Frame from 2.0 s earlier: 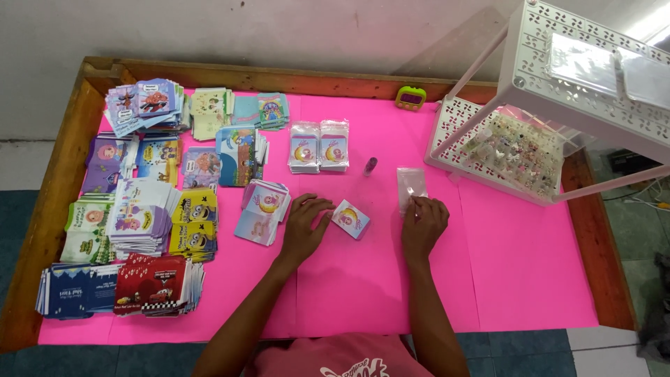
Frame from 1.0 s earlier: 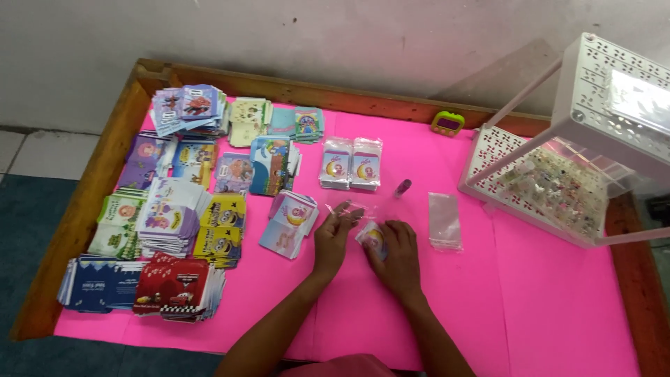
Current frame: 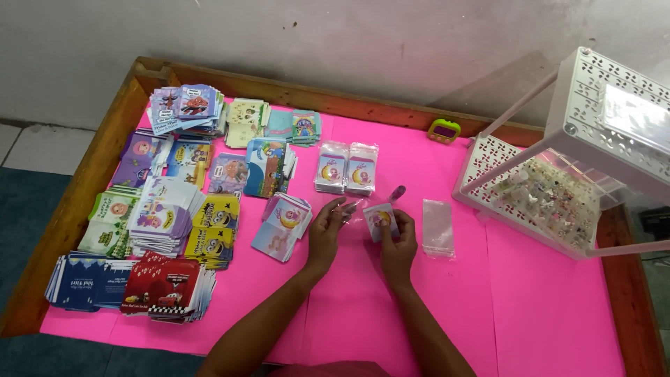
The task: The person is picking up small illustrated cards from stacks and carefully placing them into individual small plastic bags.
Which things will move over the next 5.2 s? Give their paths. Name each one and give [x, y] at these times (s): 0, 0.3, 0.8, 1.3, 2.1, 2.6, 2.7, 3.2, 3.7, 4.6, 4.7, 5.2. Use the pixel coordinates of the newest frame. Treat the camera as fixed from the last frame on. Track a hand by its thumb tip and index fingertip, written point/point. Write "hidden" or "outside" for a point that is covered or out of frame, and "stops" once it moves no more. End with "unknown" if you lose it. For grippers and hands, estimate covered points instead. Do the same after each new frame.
small folded envelope card with crescent moon picture: [381, 221] [373, 223] [368, 229] [368, 224] [368, 219] [368, 215] [368, 216] [367, 217] [368, 216] [366, 218] [365, 218] [351, 207]
small clear plastic bag: [352, 212] [357, 215] [361, 223] [364, 220] [364, 215] [365, 213] [364, 213] [364, 214] [364, 213] [363, 214] [363, 214] [355, 204]
left hand: [338, 208]/[345, 198] [346, 212]/[353, 202] [357, 222]/[355, 205] [359, 223]/[353, 203] [354, 218]/[353, 211] [358, 220]/[354, 215] [359, 221]/[356, 215] [354, 218]/[351, 215] [356, 221]/[354, 217] [351, 217]/[350, 213] [349, 215]/[348, 209] [337, 212]/[333, 209]
right hand: [384, 223]/[392, 212] [375, 223]/[385, 213] [375, 226]/[381, 212] [364, 230]/[376, 208] [370, 226]/[382, 213] [366, 225]/[373, 215] [365, 226]/[371, 216] [367, 227]/[375, 218] [371, 226]/[379, 222] [369, 226]/[378, 223] [368, 226]/[378, 223] [401, 218]/[388, 211]

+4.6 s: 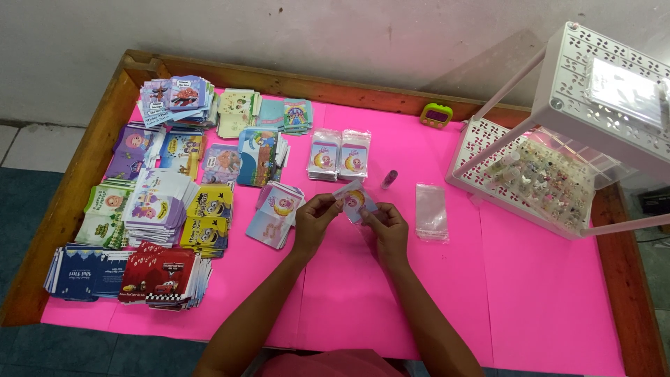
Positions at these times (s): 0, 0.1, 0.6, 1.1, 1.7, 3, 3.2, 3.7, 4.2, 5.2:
small folded envelope card with crescent moon picture: [355, 201] [354, 201] [339, 191] [359, 206] [359, 215] [359, 208] [362, 206] [364, 200] [364, 214] [350, 167]
small clear plastic bag: [354, 199] [354, 199] [346, 190] [362, 203] [363, 212] [361, 205] [363, 202] [364, 196] [367, 211] [352, 163]
left hand: [342, 202]/[341, 199] [339, 200]/[339, 194] [328, 198]/[324, 195] [343, 205]/[344, 200] [347, 212]/[347, 209] [346, 209]/[345, 199] [350, 214]/[349, 206] [351, 216]/[349, 202] [345, 212]/[351, 205] [329, 179]/[328, 171]
right hand: [360, 211]/[370, 208] [359, 211]/[369, 208] [392, 202]/[380, 195] [362, 211]/[364, 211] [376, 208]/[389, 191] [359, 209]/[365, 204] [360, 209]/[369, 200] [358, 216]/[372, 196] [375, 208]/[384, 196] [367, 208]/[375, 198]

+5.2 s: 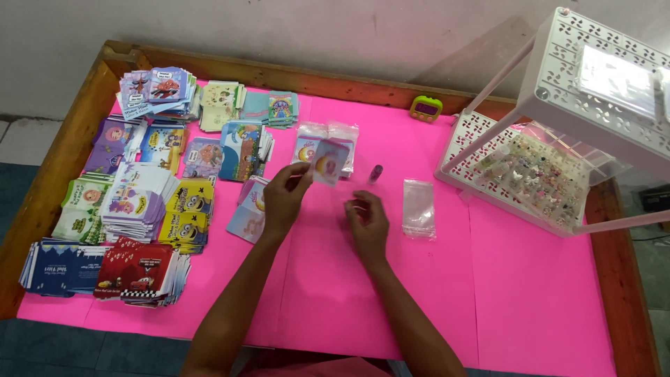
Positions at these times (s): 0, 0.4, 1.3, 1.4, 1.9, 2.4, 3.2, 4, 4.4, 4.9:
purple glue stick: [375, 174] [375, 174] [375, 174] [375, 174] [375, 174] [375, 174] [375, 174] [375, 174] [376, 207] [360, 242]
unfolded envelope card with moon picture and white back: [249, 212] [249, 212] [249, 212] [249, 212] [249, 212] [250, 206] [305, 204] [332, 229] [325, 221] [323, 219]
left hand: [309, 173]/[309, 165] [331, 158]/[331, 153] [343, 177]/[343, 167] [344, 176]/[343, 165] [344, 175]/[349, 168] [283, 214]/[267, 205] [307, 199]/[301, 200] [345, 239]/[348, 225] [332, 229]/[338, 218] [332, 226]/[336, 217]
right hand: [348, 204]/[357, 194] [330, 209]/[333, 204] [330, 210]/[332, 208] [329, 210]/[332, 208] [328, 211]/[330, 210] [328, 212]/[330, 210] [350, 202]/[352, 199] [361, 179]/[390, 166] [365, 205]/[374, 198] [347, 238]/[354, 233]

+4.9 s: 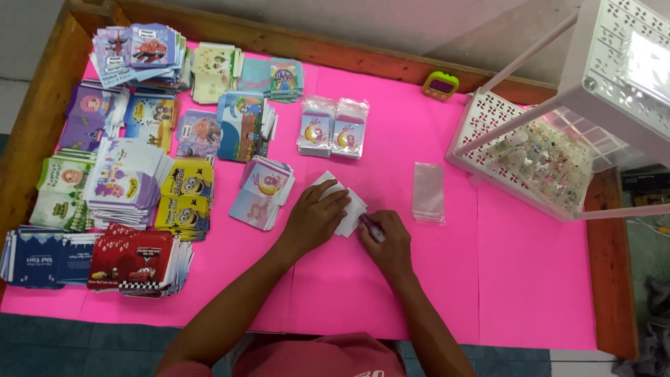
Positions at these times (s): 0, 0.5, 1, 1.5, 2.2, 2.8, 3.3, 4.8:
purple glue stick: [372, 227] [369, 229] [365, 211] [357, 200] [360, 236] [362, 210] [356, 200] [360, 205]
right hand: [361, 224]/[368, 219] [359, 226]/[364, 222] [356, 208]/[360, 202] [349, 199]/[352, 192] [347, 237]/[353, 230] [353, 209]/[357, 203] [347, 199]/[351, 192] [351, 204]/[356, 198]

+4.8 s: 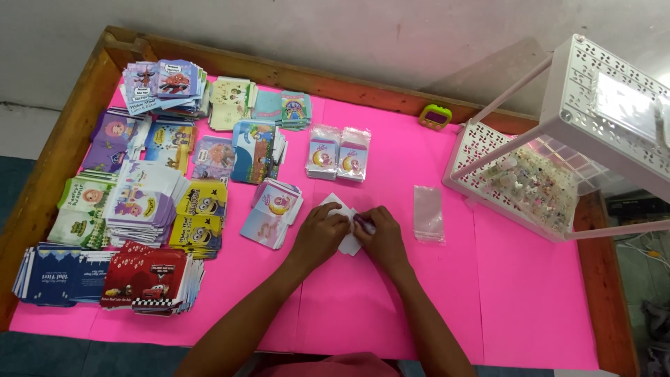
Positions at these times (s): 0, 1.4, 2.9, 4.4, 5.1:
purple glue stick: [364, 224] [370, 243] [364, 252] [359, 261] [370, 228]
right hand: [357, 223]/[361, 218] [359, 245]/[365, 237] [354, 251]/[360, 246] [348, 259]/[351, 252] [359, 226]/[365, 222]

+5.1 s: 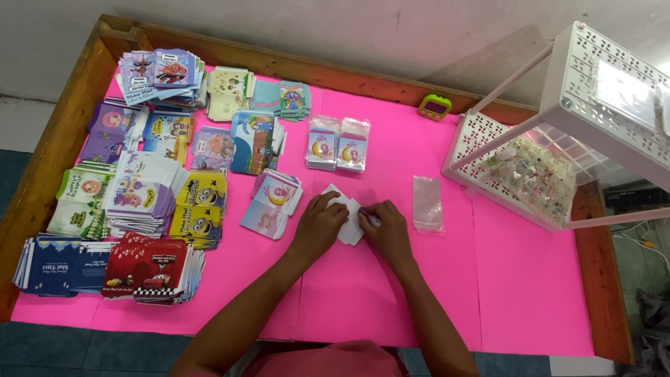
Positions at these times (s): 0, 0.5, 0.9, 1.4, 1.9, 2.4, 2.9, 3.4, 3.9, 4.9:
purple glue stick: [370, 218] [364, 213] [370, 222] [375, 231] [365, 211] [360, 207] [361, 247] [367, 238] [368, 215] [373, 234]
right hand: [358, 217]/[365, 212] [355, 213]/[362, 206] [362, 222]/[369, 216] [365, 232]/[373, 225] [357, 210]/[363, 204] [351, 208]/[357, 202] [351, 248]/[355, 241] [356, 242]/[361, 233] [358, 216]/[363, 209] [363, 235]/[370, 228]

